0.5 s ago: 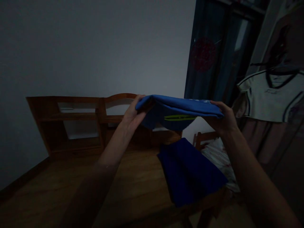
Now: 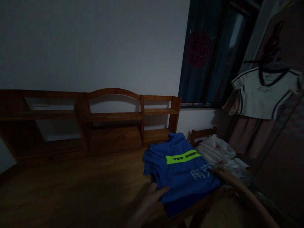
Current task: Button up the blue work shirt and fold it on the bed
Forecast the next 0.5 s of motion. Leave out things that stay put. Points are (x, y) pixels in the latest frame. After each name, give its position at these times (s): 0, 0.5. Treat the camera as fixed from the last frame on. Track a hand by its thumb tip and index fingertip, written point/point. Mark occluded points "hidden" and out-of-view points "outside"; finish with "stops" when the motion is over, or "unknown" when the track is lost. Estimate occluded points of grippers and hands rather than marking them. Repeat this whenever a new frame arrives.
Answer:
blue work shirt with neon stripe: (181, 170) (175, 164)
left hand: (169, 184)/(170, 186) (183, 188)/(178, 195)
right hand: (212, 167)/(213, 173) (187, 152)/(189, 141)

